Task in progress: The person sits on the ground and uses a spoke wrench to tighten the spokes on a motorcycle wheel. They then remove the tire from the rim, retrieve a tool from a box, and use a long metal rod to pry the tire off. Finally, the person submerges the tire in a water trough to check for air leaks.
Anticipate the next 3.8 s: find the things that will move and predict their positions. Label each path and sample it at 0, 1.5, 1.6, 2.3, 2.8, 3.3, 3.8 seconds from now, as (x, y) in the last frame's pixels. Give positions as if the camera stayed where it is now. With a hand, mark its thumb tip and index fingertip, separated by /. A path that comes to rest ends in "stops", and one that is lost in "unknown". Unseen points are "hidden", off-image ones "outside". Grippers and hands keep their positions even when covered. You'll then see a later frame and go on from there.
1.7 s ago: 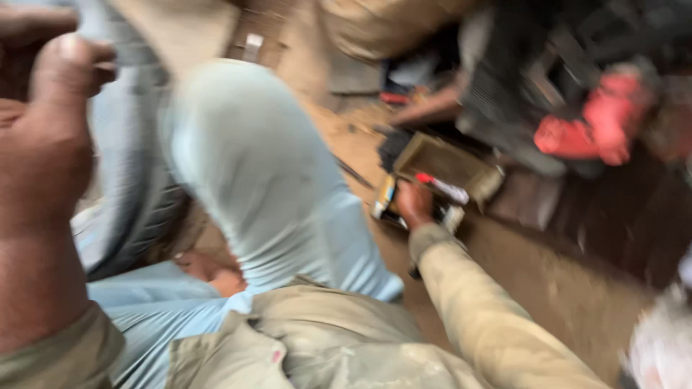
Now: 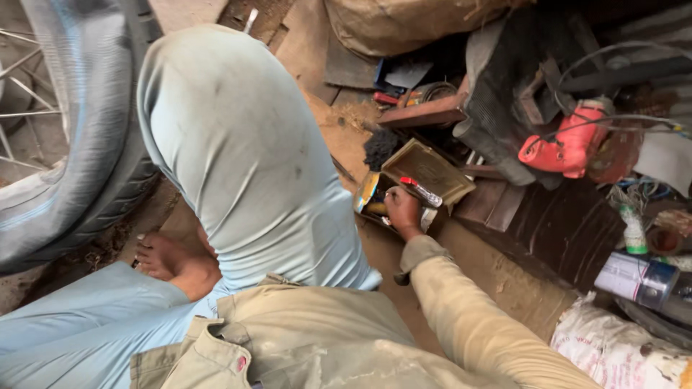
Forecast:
small metal valve tool: hidden hidden hidden hidden (294, 13) (298, 13) outside
left hand: (41, 183)/(20, 184) (6, 169)/outside outside outside outside outside outside
right hand: (385, 196)/(387, 194) (397, 189)/(399, 189) (400, 160)/(405, 153) (350, 49)/(347, 51) (292, 16)/(300, 12) (287, 15)/(302, 10) outside

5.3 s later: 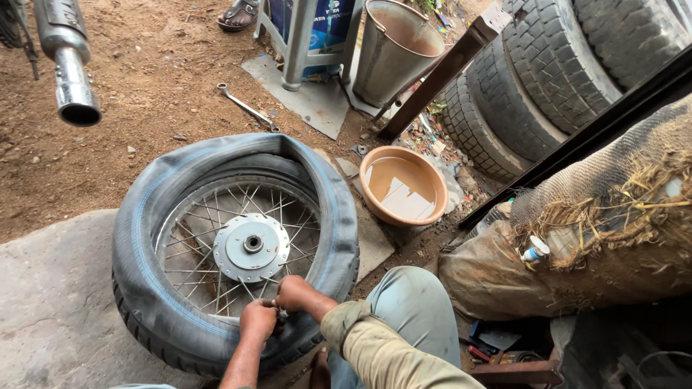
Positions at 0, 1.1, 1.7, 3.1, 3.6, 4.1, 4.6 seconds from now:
grey rubber inner tube with blue stripe: (339, 232) (337, 227) (332, 201) (335, 209) (336, 212) (336, 210) (337, 218)
small metal valve tool: (276, 304) (274, 305) (271, 282) (276, 299) (268, 298) (267, 299) (268, 305)
right hand: (274, 302)/(280, 298) (274, 310)/(280, 305) (280, 281)/(278, 279) (275, 293)/(277, 291) (266, 294)/(285, 294) (270, 293)/(283, 290) (275, 297)/(282, 295)

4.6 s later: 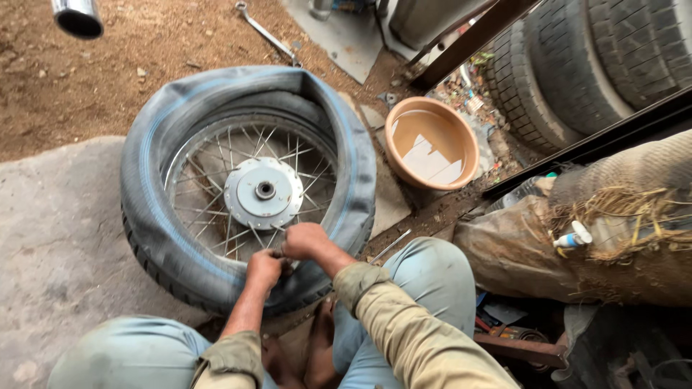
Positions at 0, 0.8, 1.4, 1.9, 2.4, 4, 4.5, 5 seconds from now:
grey rubber inner tube with blue stripe: (358, 173) (354, 159) (345, 144) (335, 137) stops
small metal valve tool: (278, 254) (272, 229) (267, 209) hidden hidden hidden hidden hidden
left hand: (290, 259)/(288, 260) (286, 253)/(283, 257) (281, 258)/(275, 250) (61, 286)/(49, 291) outside outside outside unknown
right hand: (285, 247)/(292, 245) (285, 256)/(289, 249) (271, 214)/(268, 208) outside outside unknown

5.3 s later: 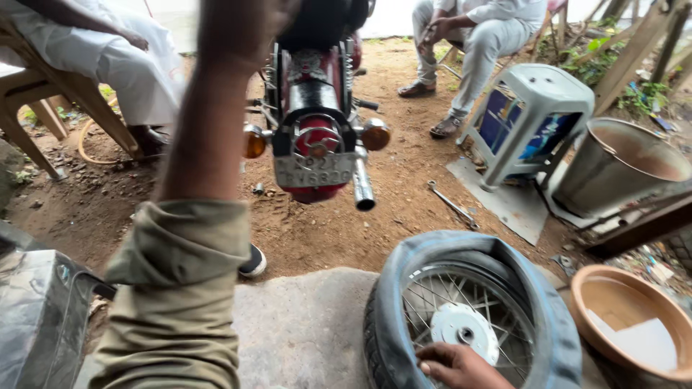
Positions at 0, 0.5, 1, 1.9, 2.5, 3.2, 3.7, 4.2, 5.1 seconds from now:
grey rubber inner tube with blue stripe: (555, 319) (555, 319) (559, 319) (552, 319) (552, 314) (551, 311) (557, 310) (560, 308) (562, 305)
yellow air hose with metal nozzle: (414, 210) (610, 227) (532, 275) (533, 299) (514, 305) (511, 307) (506, 307) (507, 306) (514, 301)
left hand: (283, 53)/(287, 58) (550, 346)/(546, 316) (522, 388)/(503, 369) outside outside outside outside outside outside
right hand: (424, 366)/(417, 357) (644, 242)/(578, 236) (521, 267)/(519, 276) (499, 286)/(489, 302) (485, 296)/(477, 312) (482, 304)/(476, 320) (481, 303)/(474, 319) (483, 298)/(477, 314) (486, 292)/(479, 307)

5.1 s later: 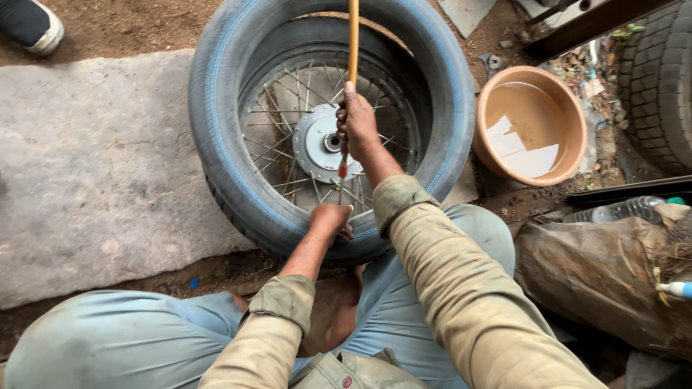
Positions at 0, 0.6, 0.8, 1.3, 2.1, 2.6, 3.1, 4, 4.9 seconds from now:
grey rubber inner tube with blue stripe: (452, 108) (455, 107) (456, 108) (455, 101) (460, 118) (466, 124) (464, 137) (262, 105) outside
yellow air hose with metal nozzle: (351, 84) (352, 79) (351, 80) (354, 76) (354, 74) (403, 57) (473, 68) (418, 57) (436, 54)
left hand: (350, 206)/(349, 218) (349, 204)/(348, 214) (349, 204)/(349, 214) (348, 203)/(347, 213) (349, 202)/(351, 213) (364, 197)/(350, 207) (375, 249)/(373, 194) (248, 354)/(158, 266) unknown
right hand: (352, 84)/(343, 104) (352, 80)/(343, 101) (352, 79)/(344, 101) (352, 78)/(346, 98) (353, 74)/(346, 95) (391, 67)/(394, 65) (472, 84)/(483, 71) (400, 84)/(419, 73) outside/(184, 261)

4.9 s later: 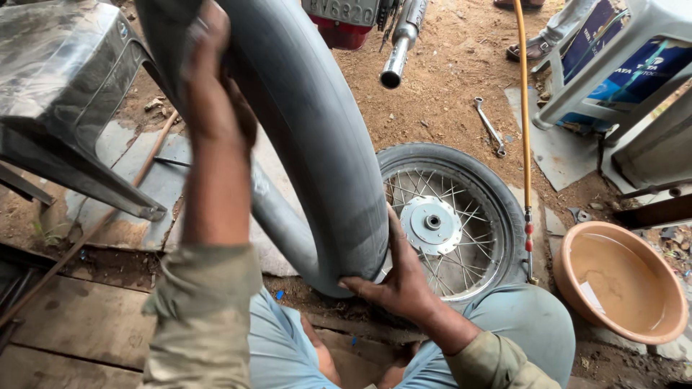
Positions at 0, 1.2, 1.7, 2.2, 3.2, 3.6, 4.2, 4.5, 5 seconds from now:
grey rubber inner tube with blue stripe: (314, 135) (317, 124) (327, 138) (337, 115) outside outside outside outside outside
left hand: (211, 31)/(217, 6) (248, 96)/(259, 51) (270, 103)/(276, 64) (298, 89)/(290, 50) outside unknown
right hand: (343, 282)/(384, 198) (345, 267)/(386, 196) (343, 268)/(381, 192) (347, 215)/(368, 155) (290, 171)/(329, 107) outside outside outside outside

